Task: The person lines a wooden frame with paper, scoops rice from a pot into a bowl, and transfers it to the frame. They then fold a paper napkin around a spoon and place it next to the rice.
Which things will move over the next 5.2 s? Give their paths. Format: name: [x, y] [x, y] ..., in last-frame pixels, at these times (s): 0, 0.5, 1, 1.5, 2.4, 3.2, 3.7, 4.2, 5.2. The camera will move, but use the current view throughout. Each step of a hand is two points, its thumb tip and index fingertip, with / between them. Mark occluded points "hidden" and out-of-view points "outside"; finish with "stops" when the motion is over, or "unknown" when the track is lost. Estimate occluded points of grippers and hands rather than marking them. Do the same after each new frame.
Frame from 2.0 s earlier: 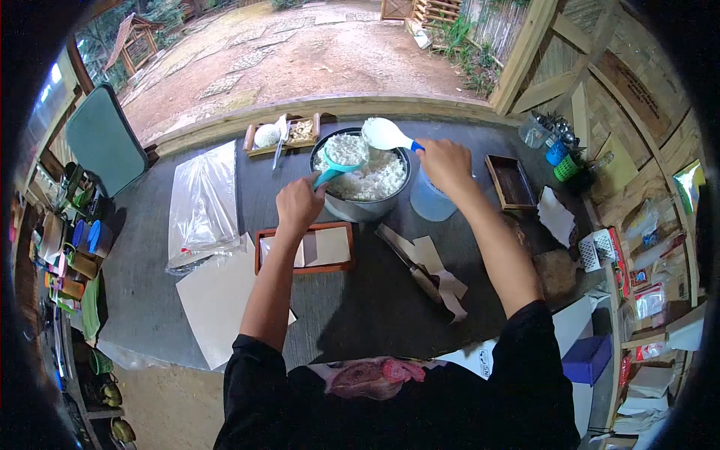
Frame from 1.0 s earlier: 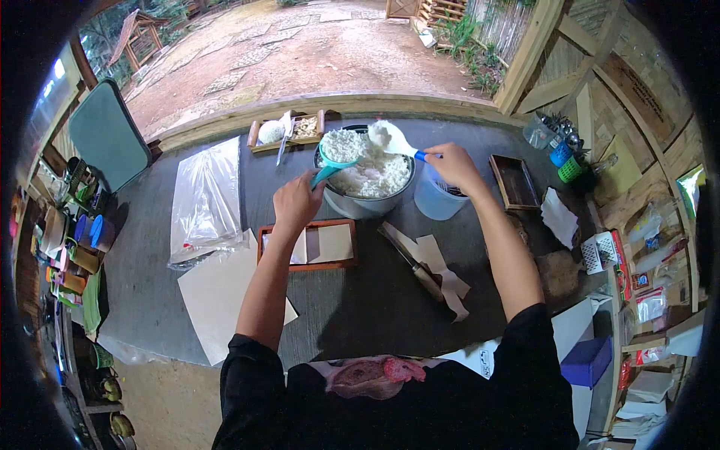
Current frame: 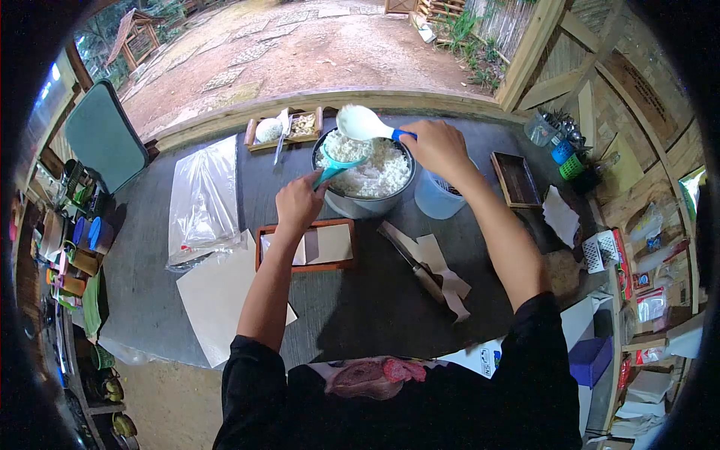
white rice paddle with blue handle: [369, 126] [360, 125] [354, 139] [363, 136] [385, 148] [385, 142] [381, 135] [359, 128] [378, 135]
right hand: [404, 139]/[405, 137] [392, 137]/[394, 137] [389, 149]/[390, 147] [396, 147]/[399, 148] [419, 159]/[418, 152] [419, 153]/[417, 146] [412, 150]/[411, 145] [391, 142]/[391, 139] [395, 146]/[385, 132]

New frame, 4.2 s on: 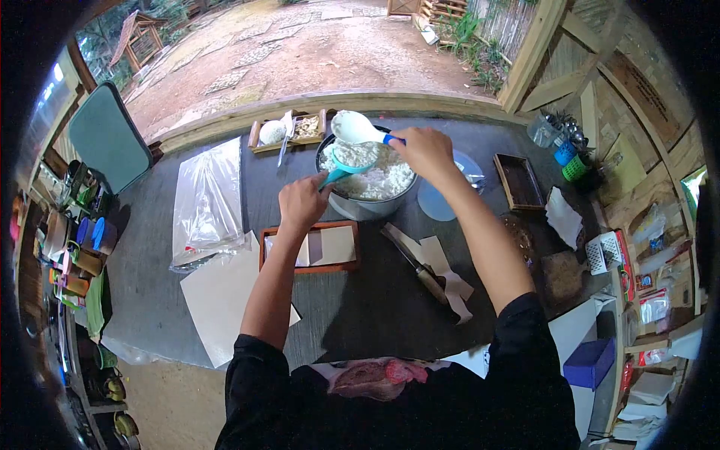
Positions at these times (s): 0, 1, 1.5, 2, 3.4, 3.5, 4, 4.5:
white rice paddle with blue handle: [362, 130] [380, 137] [384, 130] [381, 129] [368, 141] [365, 145] [380, 133] [397, 144]
right hand: [393, 145]/[394, 141] [398, 148]/[388, 135] [416, 150]/[416, 143] [418, 151]/[415, 144] [402, 157]/[400, 153] [401, 161]/[401, 155] [414, 149]/[413, 148] [423, 160]/[424, 162]

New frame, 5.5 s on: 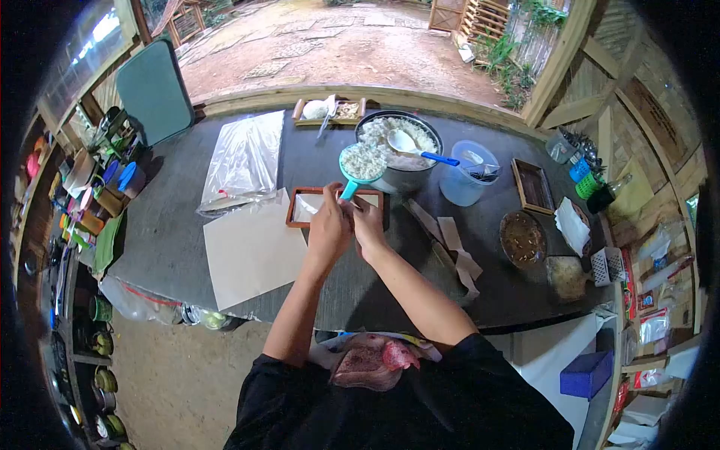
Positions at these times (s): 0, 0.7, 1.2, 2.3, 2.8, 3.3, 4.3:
teal plastic scoop: [359, 173] [347, 191] [334, 198] [318, 206] [318, 206] [317, 203] [399, 138]
left hand: [345, 205]/[336, 186] [299, 236]/[296, 221] [301, 228]/[300, 220] [298, 228]/[296, 222] [297, 227]/[295, 222] [298, 227]/[295, 223] [348, 201]/[342, 188]
right hand: [344, 200]/[339, 201] [348, 214]/[344, 214] [340, 219]/[339, 217] [326, 232]/[324, 205] [327, 229]/[327, 203] [328, 227]/[330, 201] [409, 163]/[416, 144]

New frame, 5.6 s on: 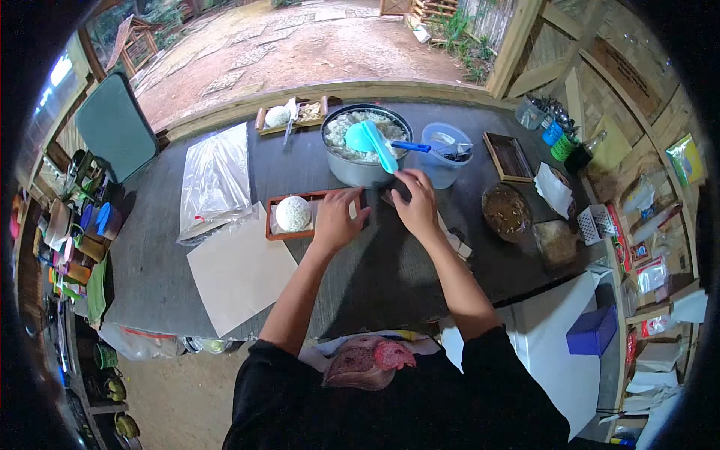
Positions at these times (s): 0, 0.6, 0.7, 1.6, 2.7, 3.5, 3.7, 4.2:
left hand: [367, 211]/[357, 184] [401, 309]/[401, 297] [405, 315]/[404, 303] [482, 312]/[486, 305] [534, 189]/[535, 183] [539, 181]/[542, 177] [540, 182]/[546, 172] [545, 185]/[541, 178]
right hand: [396, 190]/[399, 169] [452, 287]/[458, 287] [453, 292]/[457, 289] [528, 291]/[529, 289] [542, 191]/[542, 190] [549, 188]/[547, 188] [553, 186]/[551, 187] [563, 179]/[561, 180]

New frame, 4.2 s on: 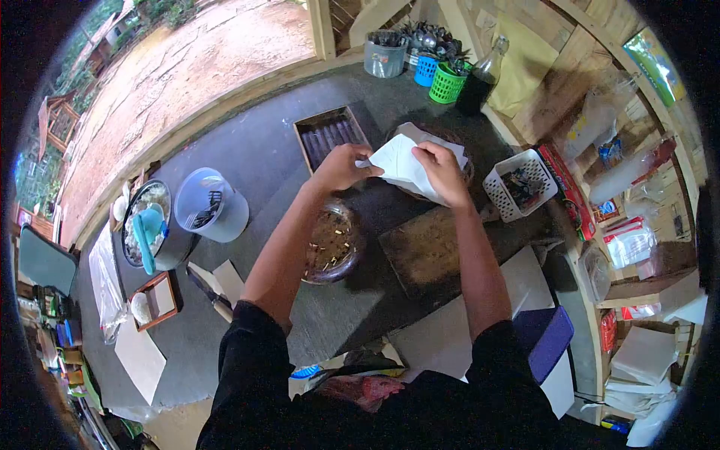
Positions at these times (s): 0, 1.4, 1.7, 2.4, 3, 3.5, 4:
white paper napkin: [403, 164] [191, 363] [186, 363] [187, 357] [187, 355] [178, 361] [177, 364]
left hand: [378, 174]/[375, 161] [201, 385]/[196, 380] [191, 380]/[184, 372] [186, 378]/[179, 369] [185, 374]/[179, 367] [211, 384]/[190, 365] [218, 388]/[191, 364]
right hand: [413, 151]/[414, 151] [214, 371]/[207, 368] [201, 361]/[198, 354] [193, 339]/[189, 327] [196, 333]/[191, 322] [209, 380]/[191, 363] [212, 383]/[194, 363]

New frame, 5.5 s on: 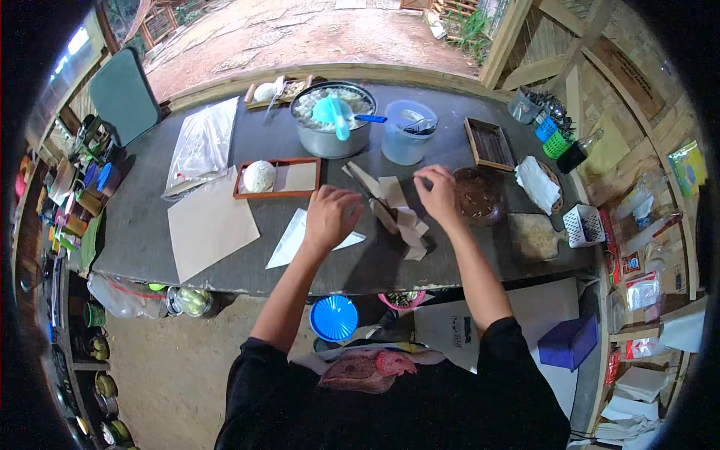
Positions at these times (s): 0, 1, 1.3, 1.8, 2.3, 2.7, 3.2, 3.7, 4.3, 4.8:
metal spoon: hidden [423, 126] [428, 104] [407, 121] [307, 214] [308, 233] [320, 236] [319, 248] [323, 255] [326, 256]
metal fork: hidden [418, 127] [419, 115] [374, 138] [302, 213] [304, 231] [318, 238] [319, 251] [323, 261] [325, 262]
left hand: [358, 208]/[357, 197] [413, 124]/[410, 125] [413, 104]/[412, 103] [365, 118]/[361, 119] [295, 209]/[296, 210] [297, 223]/[298, 225] [308, 224]/[305, 219] [304, 226]/[301, 223] [308, 230]/[302, 223] [309, 231]/[304, 226]
right hand: [417, 178]/[419, 176] [434, 117]/[433, 117] [436, 92]/[438, 91] [407, 110]/[405, 99] [316, 219]/[309, 192] [308, 235]/[307, 205] [318, 234]/[314, 225] [321, 256]/[326, 252] [344, 239]/[355, 221] [341, 234]/[347, 227]

